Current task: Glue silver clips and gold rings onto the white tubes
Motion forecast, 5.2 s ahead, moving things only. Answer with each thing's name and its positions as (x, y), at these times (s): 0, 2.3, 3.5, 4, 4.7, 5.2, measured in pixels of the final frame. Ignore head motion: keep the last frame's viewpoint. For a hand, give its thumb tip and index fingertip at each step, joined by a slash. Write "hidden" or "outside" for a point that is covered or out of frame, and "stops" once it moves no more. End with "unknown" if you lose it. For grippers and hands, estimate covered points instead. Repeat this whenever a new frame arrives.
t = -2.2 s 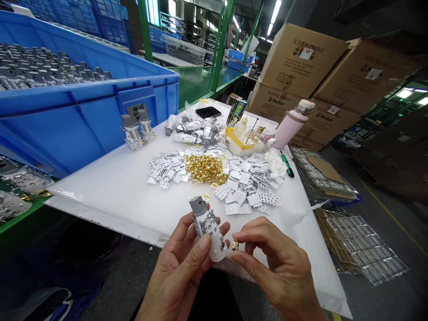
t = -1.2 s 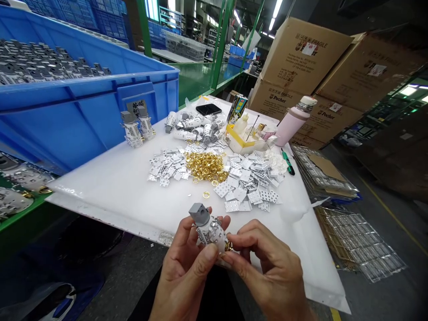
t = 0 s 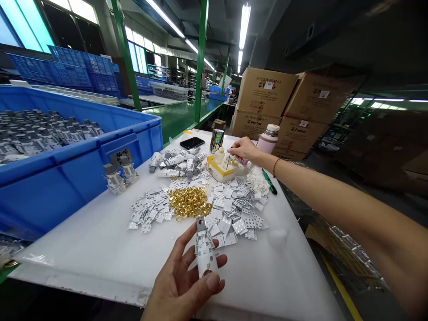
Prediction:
white tube with grey top: (205, 251) hidden (210, 274) stops
white glue bottle: (278, 238) (278, 238) (280, 272) (276, 276) (293, 292) (287, 291)
right hand: (227, 147)/(229, 150) (306, 213)/(292, 209) (277, 264)/(269, 261) (273, 264)/(268, 265) (289, 276)/(281, 273) (280, 278)/(276, 275)

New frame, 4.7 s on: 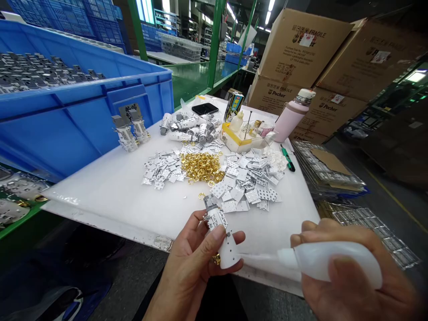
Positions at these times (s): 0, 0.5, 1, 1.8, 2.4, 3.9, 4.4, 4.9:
white glue bottle: (331, 263) (321, 261) (333, 275) (333, 270) (333, 267) hidden hidden (351, 246)
left hand: (226, 221)/(223, 213) (228, 223)/(222, 216) (226, 222)/(223, 214) (224, 222)/(221, 214) (218, 227)/(228, 207) (220, 227)/(218, 205) (219, 227)/(219, 205) (216, 225)/(214, 204)
right hand: (326, 246)/(308, 242) (313, 247)/(300, 243) (333, 261)/(310, 252) unknown

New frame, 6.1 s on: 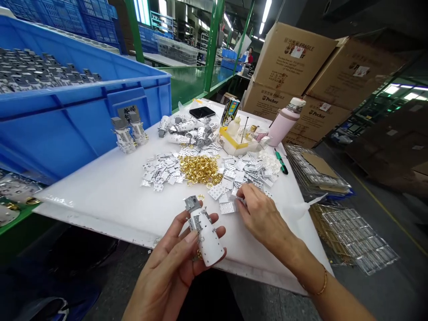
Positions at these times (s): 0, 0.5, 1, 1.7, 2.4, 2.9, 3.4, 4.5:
white tube with grey top: (205, 232) (212, 242) (211, 239) (220, 257) (222, 258) (197, 242) (178, 230) (206, 234)
gold ring fitting: (199, 255) (205, 269) (204, 265) (212, 276) (215, 277) hidden hidden hidden
white and silver patterned clip panel: (239, 200) (238, 223) (236, 235) (226, 261) (225, 265) (202, 250) (186, 238) (217, 251)
left hand: (201, 223)/(199, 203) (206, 233)/(211, 209) (205, 232)/(202, 207) (223, 232)/(233, 231) (228, 239)/(235, 237) unknown
right hand: (242, 199)/(235, 201) (242, 224)/(244, 223) (238, 243)/(234, 240) (248, 258)/(229, 252) (258, 291)/(228, 273) (209, 150)/(212, 150) (214, 149)/(217, 152) (244, 253)/(223, 240)

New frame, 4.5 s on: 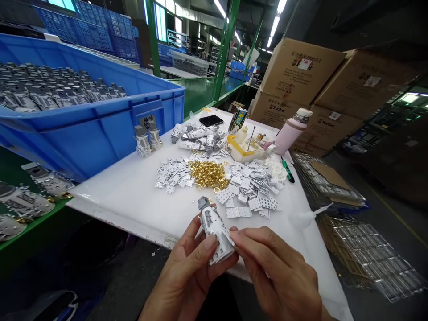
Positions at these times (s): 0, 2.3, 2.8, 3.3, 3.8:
white tube with grey top: (215, 232) hidden (226, 214) (227, 218) (227, 222)
white glue bottle: (302, 218) (302, 218) (302, 218) (312, 216) (320, 239)
white and silver patterned clip panel: (224, 248) hidden (220, 234) (220, 237) (221, 239)

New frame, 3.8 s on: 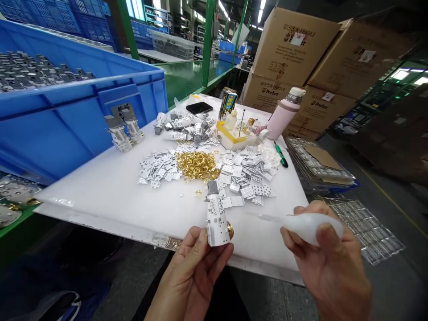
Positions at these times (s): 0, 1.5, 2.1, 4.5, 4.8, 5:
white tube with grey top: (216, 215) (217, 215) (218, 215) (148, 219) (142, 218) (137, 222)
gold ring fitting: (230, 230) (231, 231) (231, 231) (165, 228) (158, 227) (154, 230)
white glue bottle: (313, 228) hidden (310, 236) (291, 215) stops
white and silver patterned clip panel: (209, 234) (212, 235) (212, 235) (137, 241) (132, 242) (126, 246)
left hand: (206, 226)/(211, 223) (207, 228)/(210, 228) (208, 229)/(211, 229) (136, 246)/(144, 223) (131, 247)/(133, 229) (127, 242)/(129, 235)

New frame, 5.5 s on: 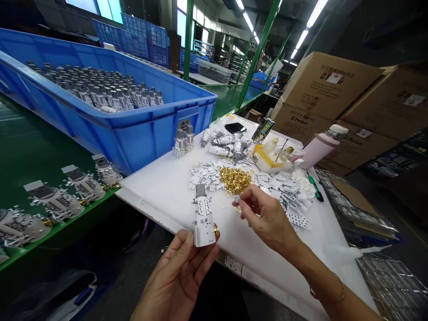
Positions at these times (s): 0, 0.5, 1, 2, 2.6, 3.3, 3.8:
white tube with grey top: (203, 217) (207, 220) (202, 218) (232, 216) (235, 218) (241, 222) (245, 223)
gold ring fitting: (216, 231) (219, 233) (215, 231) (247, 230) hidden hidden hidden
white and silver patterned clip panel: (196, 235) (201, 237) (196, 235) (232, 234) (236, 237) (242, 242) (247, 243)
small silver clip: (236, 203) (234, 213) (233, 222) (251, 228) (244, 233) (250, 235) (256, 237)
left hand: (196, 235)/(196, 232) (195, 238)/(198, 234) (187, 221)/(193, 214) (230, 232)/(228, 236) (233, 233)/(232, 239) (237, 235)/(233, 239) (240, 239)/(239, 249)
right hand: (242, 200)/(242, 204) (253, 224)/(239, 231) (233, 223)/(226, 220) (261, 236)/(253, 230) (257, 244)/(248, 235) (260, 249)/(250, 238) (265, 248)/(264, 250)

